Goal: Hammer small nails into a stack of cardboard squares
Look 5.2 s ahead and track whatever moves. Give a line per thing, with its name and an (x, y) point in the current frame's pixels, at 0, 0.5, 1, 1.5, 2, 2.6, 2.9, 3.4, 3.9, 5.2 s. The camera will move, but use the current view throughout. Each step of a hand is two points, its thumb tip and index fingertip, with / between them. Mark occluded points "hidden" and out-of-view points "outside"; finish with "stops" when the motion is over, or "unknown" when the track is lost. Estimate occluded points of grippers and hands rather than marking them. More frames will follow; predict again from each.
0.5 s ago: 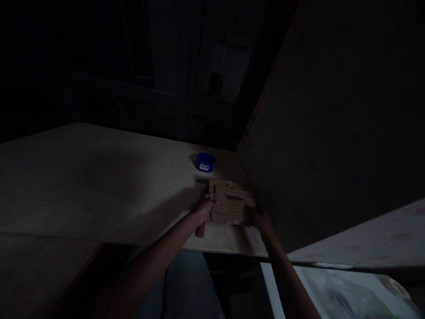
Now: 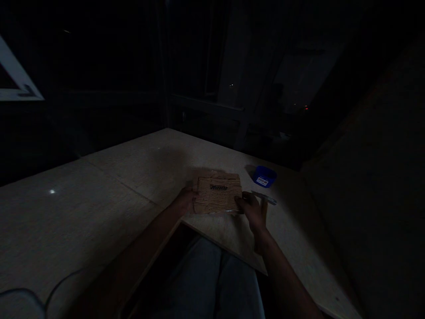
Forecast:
stack of brown cardboard squares: (217, 192) (154, 202) (143, 200) stops
bunch of small dark nails: (218, 187) (157, 197) (152, 197) (154, 198) (153, 198) (156, 197) stops
left hand: (203, 196)/(205, 189) (139, 209)/(139, 204) (168, 215)/(171, 207) stops
right hand: (238, 196)/(240, 194) (178, 200)/(179, 199) (161, 197)/(160, 192) (159, 199)/(154, 193) (164, 198)/(153, 186) (162, 193)/(159, 197) (162, 194)/(158, 199) (167, 199)/(160, 202) (165, 194)/(159, 195) (166, 189)/(163, 188)

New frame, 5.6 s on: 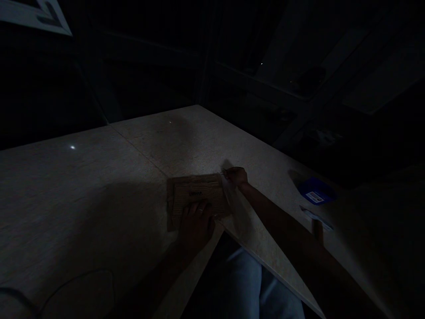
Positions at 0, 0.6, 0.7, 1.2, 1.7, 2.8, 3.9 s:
bunch of small dark nails: (195, 192) (195, 192) (195, 192) (194, 194) (196, 194) (200, 188) (220, 168)
right hand: (224, 170)/(225, 172) (225, 168)/(220, 170) (212, 175)/(210, 175) (196, 195)/(190, 195) (202, 199)/(194, 200) (202, 188)/(197, 187) (218, 163)/(220, 163)

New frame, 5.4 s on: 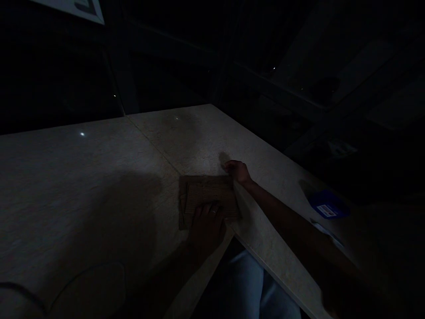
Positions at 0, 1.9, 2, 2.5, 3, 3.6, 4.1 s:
hammer with wooden handle: (328, 236) (340, 261) (329, 248) (258, 191) (243, 188) (245, 189) (255, 180)
right hand: (227, 170)/(221, 168) (301, 221)/(302, 224) (294, 213)/(294, 216) (236, 176)/(239, 176) (232, 169)/(233, 170) (231, 173)/(233, 168) (234, 170)/(236, 175)

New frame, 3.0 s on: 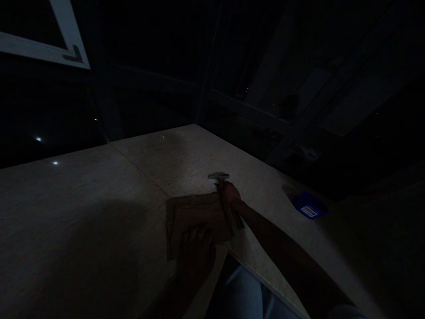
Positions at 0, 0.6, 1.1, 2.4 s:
hammer with wooden handle: (226, 203) (226, 204) (233, 196) hidden

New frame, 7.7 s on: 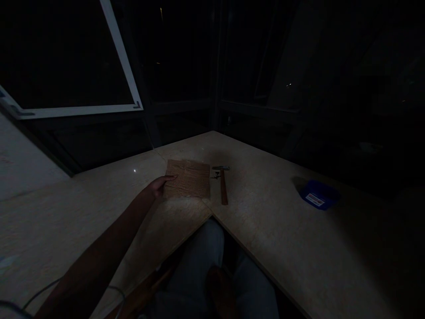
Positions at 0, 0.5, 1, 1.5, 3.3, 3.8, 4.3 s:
stack of brown cardboard squares: (188, 179) (225, 183) (282, 227) (278, 231) stops
left hand: (179, 176)/(181, 179) (210, 180)/(212, 181) (272, 213)/(269, 214) (263, 214)/(258, 205) (242, 190)/(245, 186) (211, 178)/(211, 177) (210, 175)/(211, 177)
right hand: (209, 272)/(207, 281) (208, 274)/(206, 279) (217, 277)/(212, 275) (224, 280)/(224, 280) unknown

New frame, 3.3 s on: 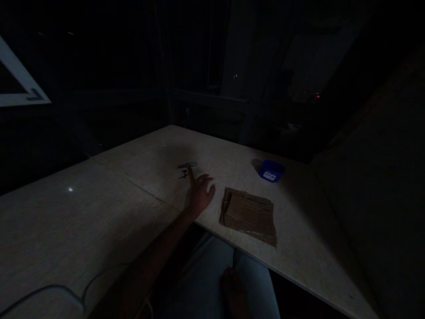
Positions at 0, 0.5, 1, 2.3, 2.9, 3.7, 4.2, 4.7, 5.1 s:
hammer with wooden handle: (192, 179) (192, 179) (192, 179) (257, 189) (297, 222) (295, 218) (293, 219) stops
single small nail: (182, 177) (179, 178) (179, 176) (172, 172) (193, 172) (261, 191) (258, 191) (254, 192) (255, 193)
left hand: (212, 186)/(214, 180) (178, 180)/(178, 178) (176, 176)/(178, 178) (170, 177)/(172, 174) (193, 178)/(192, 169) (259, 189)/(257, 189) (259, 190)/(257, 192) (255, 192)/(255, 191) (255, 192)/(257, 193)

